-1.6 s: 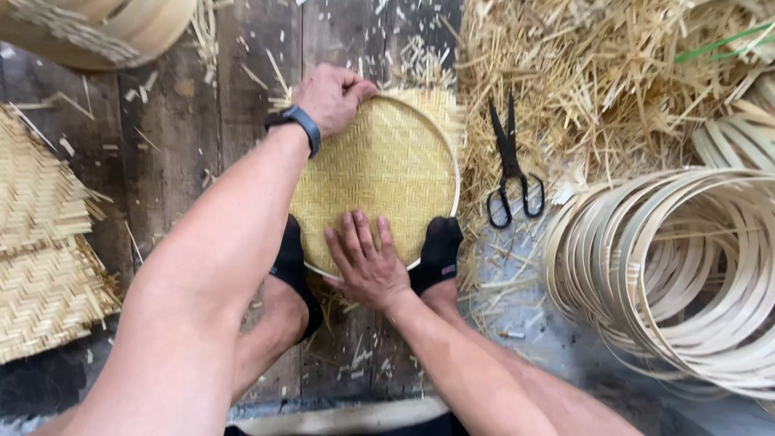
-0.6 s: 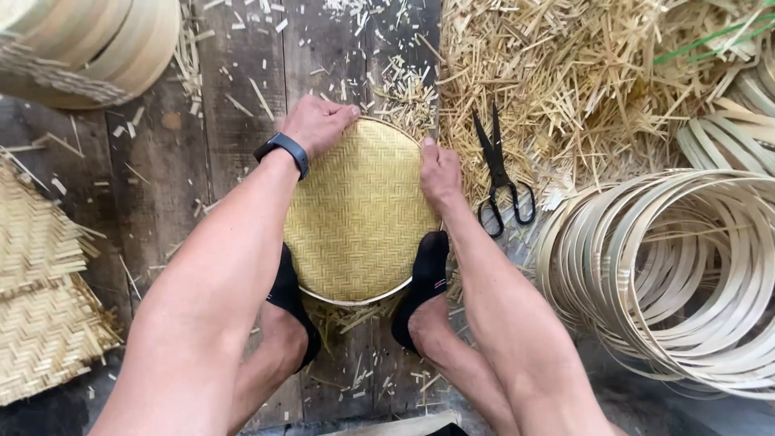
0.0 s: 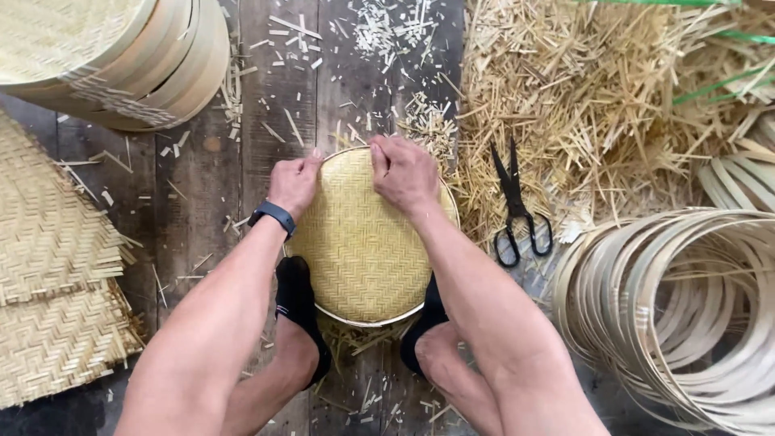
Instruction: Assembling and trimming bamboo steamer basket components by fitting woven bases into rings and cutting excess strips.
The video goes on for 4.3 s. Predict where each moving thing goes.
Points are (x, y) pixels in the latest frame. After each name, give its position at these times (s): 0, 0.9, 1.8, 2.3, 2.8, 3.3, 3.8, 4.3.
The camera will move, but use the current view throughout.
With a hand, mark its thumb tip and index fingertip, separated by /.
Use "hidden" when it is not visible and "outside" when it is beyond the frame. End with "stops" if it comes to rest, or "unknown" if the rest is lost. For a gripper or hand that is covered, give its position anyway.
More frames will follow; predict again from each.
round yellow woven bamboo tray with rim: (368, 237) (378, 222) (371, 232) (367, 240) (378, 246) (373, 243) (370, 228) (368, 229)
black scissors: (515, 206) (515, 206) (515, 206) (515, 206) (515, 206) (516, 197) (519, 200) (461, 233)
left hand: (318, 151)/(312, 176) (281, 169)/(283, 196) (316, 207)/(305, 194) (384, 177)/(377, 159) (415, 237)/(350, 190) (288, 242)/(263, 234) (294, 245)/(294, 245) (422, 266)/(357, 193)
right hand: (374, 149)/(371, 148) (469, 171)/(464, 191) (439, 204)/(449, 196) (415, 203)/(427, 197) (538, 251)/(552, 228) (503, 243)/(530, 222) (501, 245)/(517, 233) (464, 270)/(489, 271)

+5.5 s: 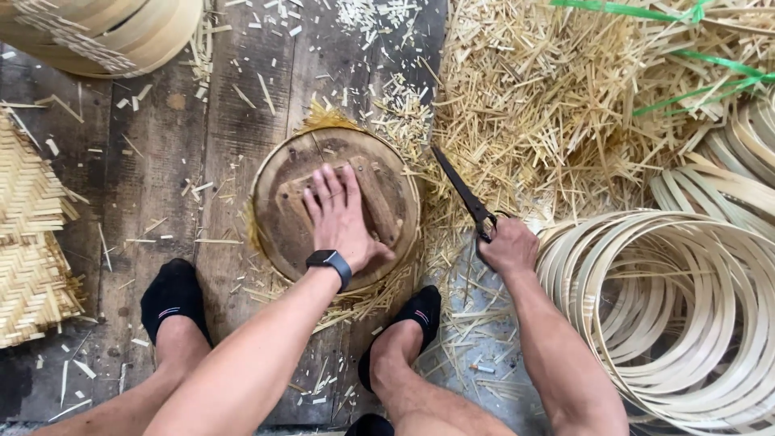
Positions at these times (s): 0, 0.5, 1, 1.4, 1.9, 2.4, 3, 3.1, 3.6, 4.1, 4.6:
round yellow woven bamboo tray with rim: (335, 208) (351, 217) (352, 221) (350, 214) (348, 222) (348, 220) (344, 223) (343, 227) (339, 228) stops
round wooden mold with square handle: (335, 208) (351, 217) (352, 221) (350, 214) (348, 222) (348, 220) (344, 223) (343, 227) (339, 228) stops
black scissors: (472, 203) (452, 205) (451, 206) (477, 195) (443, 223) (441, 210) (452, 209) (435, 204) (423, 197) (414, 188) (442, 216)
left hand: (398, 254)/(341, 163) (395, 261)/(390, 191) (372, 275)/(397, 214) (375, 267)/(401, 210) (393, 253)/(384, 188) (373, 266)/(393, 206) (403, 229)/(353, 191) (393, 260)/(365, 203) (388, 265)/(362, 209) (372, 277)/(365, 215) (357, 286)/(369, 234)
right hand: (480, 228)/(497, 238) (473, 227)/(483, 227) (475, 221)/(486, 232) (479, 221)/(495, 230) (449, 244)/(470, 252) (447, 233)/(474, 234) (460, 235)/(485, 228) (449, 234)/(474, 222) (445, 230)/(463, 225) (437, 219)/(454, 207) (468, 236)/(475, 246)

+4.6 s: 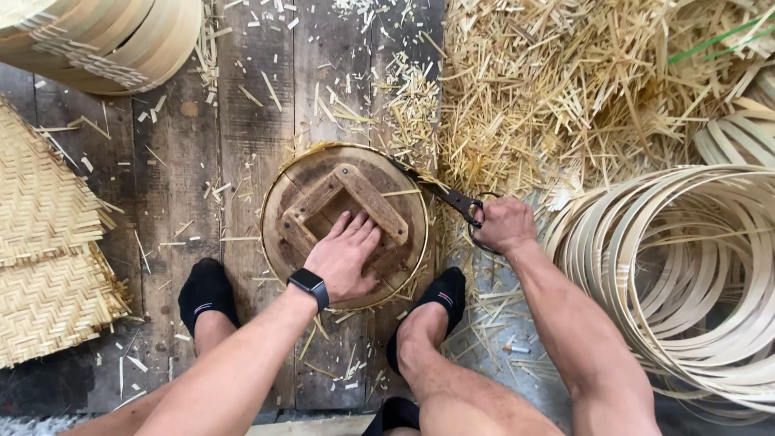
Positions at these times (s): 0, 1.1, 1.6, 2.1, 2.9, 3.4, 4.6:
round yellow woven bamboo tray with rim: (345, 226) (348, 231) (341, 232) (339, 235) (347, 240) (353, 244) (353, 213)
round wooden mold with square handle: (345, 226) (348, 231) (341, 232) (339, 235) (347, 240) (356, 244) (353, 213)
black scissors: (452, 197) (453, 198) (474, 187) (460, 192) (474, 182) (491, 184) (491, 184)
left hand: (369, 278)/(375, 225) (396, 271)/(383, 197) (385, 279)/(389, 210) (360, 288)/(393, 233) (349, 300)/(396, 272) (394, 151)/(388, 153) (275, 223)/(267, 219)
right hand: (483, 215)/(490, 224) (479, 213)/(498, 221) (493, 213)/(510, 218) (480, 220)/(495, 223) (498, 211)/(510, 215) (425, 238)/(430, 235) (431, 239)/(436, 239)

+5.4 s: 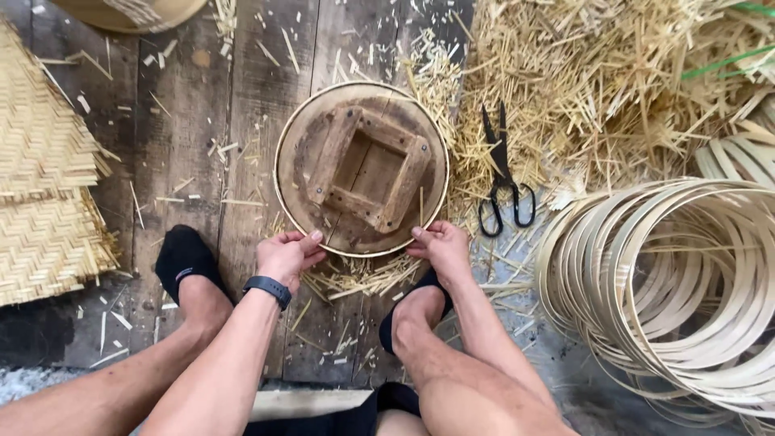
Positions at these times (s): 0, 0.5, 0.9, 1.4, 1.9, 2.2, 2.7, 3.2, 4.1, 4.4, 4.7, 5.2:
round yellow woven bamboo tray with rim: (362, 170) (384, 192) (333, 151) (364, 173) hidden hidden hidden hidden hidden hidden hidden hidden
round wooden mold with square handle: (363, 170) (390, 193) (553, 160) (560, 215) (454, 226) (362, 204) (354, 195) (339, 188) (302, 171) hidden hidden hidden
square herringbone woven bamboo mat: (42, 127) (42, 127) (42, 127) (42, 127) (42, 127) (42, 127) outside (358, 183) (383, 172) (360, 172) (365, 174) (351, 172)
thin bamboo ring: hidden hidden hidden hidden hidden hidden hidden hidden hidden (619, 292) (619, 292) outside
left hand: (315, 231)/(307, 230) (322, 225)/(313, 211) (267, 216)/(267, 202) (328, 241)/(332, 237) (389, 182)/(404, 209) (290, 193)/(288, 191) outside (310, 285)/(339, 263) (325, 231)/(321, 228) (294, 194)/(284, 205) (288, 181)/(276, 172) (287, 175)/(234, 140)
right hand: (417, 227)/(421, 226) (391, 172)/(396, 168) (619, 203)/(586, 165) (611, 248)/(587, 220) (512, 224)/(483, 202) (452, 203)/(433, 197) (426, 221)/(423, 226) (467, 191)/(447, 190) (355, 229)/(355, 196) (357, 231)/(352, 187) (375, 233)/(378, 186) (665, 320)/(668, 314)

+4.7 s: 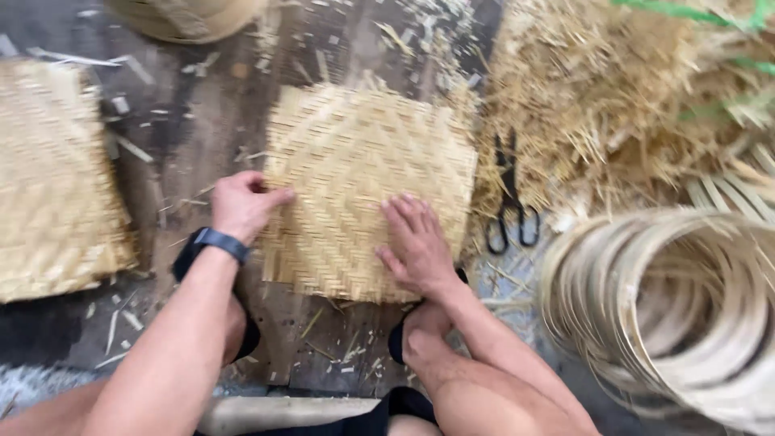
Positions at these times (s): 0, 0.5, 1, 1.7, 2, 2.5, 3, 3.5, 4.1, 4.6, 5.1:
square herringbone woven bamboo mat: (367, 191) (349, 188) (359, 210) (359, 210) (359, 210) (359, 210) (359, 210) (359, 210) (359, 210) (366, 183) (362, 205)
thin bamboo ring: (708, 317) outside outside (360, 378) (350, 349) (352, 342) (359, 225) (360, 215) (359, 219) (357, 195) (360, 200)
left hand: (291, 194)/(278, 185) (291, 189)/(240, 152) (433, 197)/(444, 251) (226, 133)/(255, 165) (242, 136)/(255, 168) (292, 122)/(290, 153) (272, 193)/(269, 166) (277, 194)/(271, 184) (277, 204)/(272, 193) (385, 122)/(385, 101) (375, 115)/(372, 125)
right hand: (379, 249)/(385, 204) (643, 338)/(645, 333) outside/(772, 312) (543, 157)/(522, 202) (537, 183)/(505, 183) (517, 199)/(494, 190) (455, 204)/(459, 175) (447, 199)/(455, 192) (444, 206)/(446, 199) (308, 278)/(317, 229) (394, 131)/(394, 121)

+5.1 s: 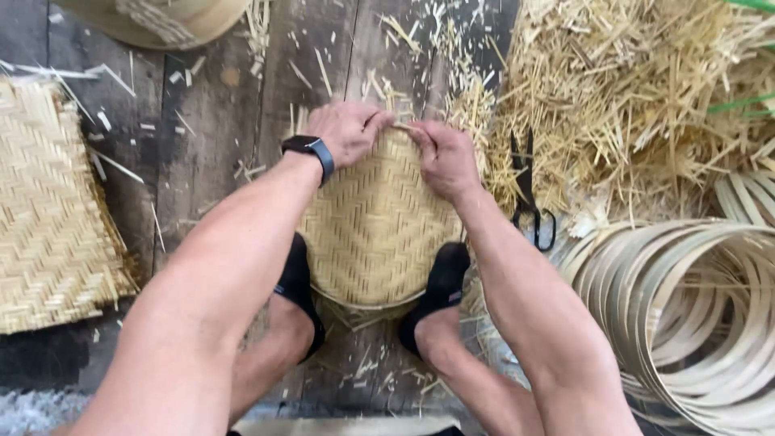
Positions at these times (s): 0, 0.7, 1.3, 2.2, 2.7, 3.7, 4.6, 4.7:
round wooden mold with square handle: hidden hidden hidden (386, 224) (379, 235) (374, 203) (383, 218) (374, 221)
black scissors: (526, 194) (526, 194) (526, 194) (526, 194) (515, 189) (475, 229) (469, 192) (470, 198)
square herringbone woven bamboo mat: (378, 216) (365, 209) (381, 232) (385, 237) (379, 235) (375, 206) (383, 221) (374, 223)
thin bamboo ring: (378, 216) (364, 209) (380, 230) (385, 233) (379, 235) (374, 203) (383, 220) (374, 221)
left hand: (388, 114)/(385, 124) (360, 116)/(350, 138) (303, 136)/(297, 173) (210, 155)/(264, 148) (319, 173)/(270, 142) (439, 223)/(399, 177) (412, 262)/(421, 202) (402, 268)/(415, 206)
right hand: (410, 131)/(409, 119) (438, 139)/(426, 175) (323, 313)/(326, 274) (526, 197)/(481, 176) (500, 207)/(515, 206) (469, 256)/(495, 273) (488, 224)/(509, 220) (497, 222)/(508, 235)

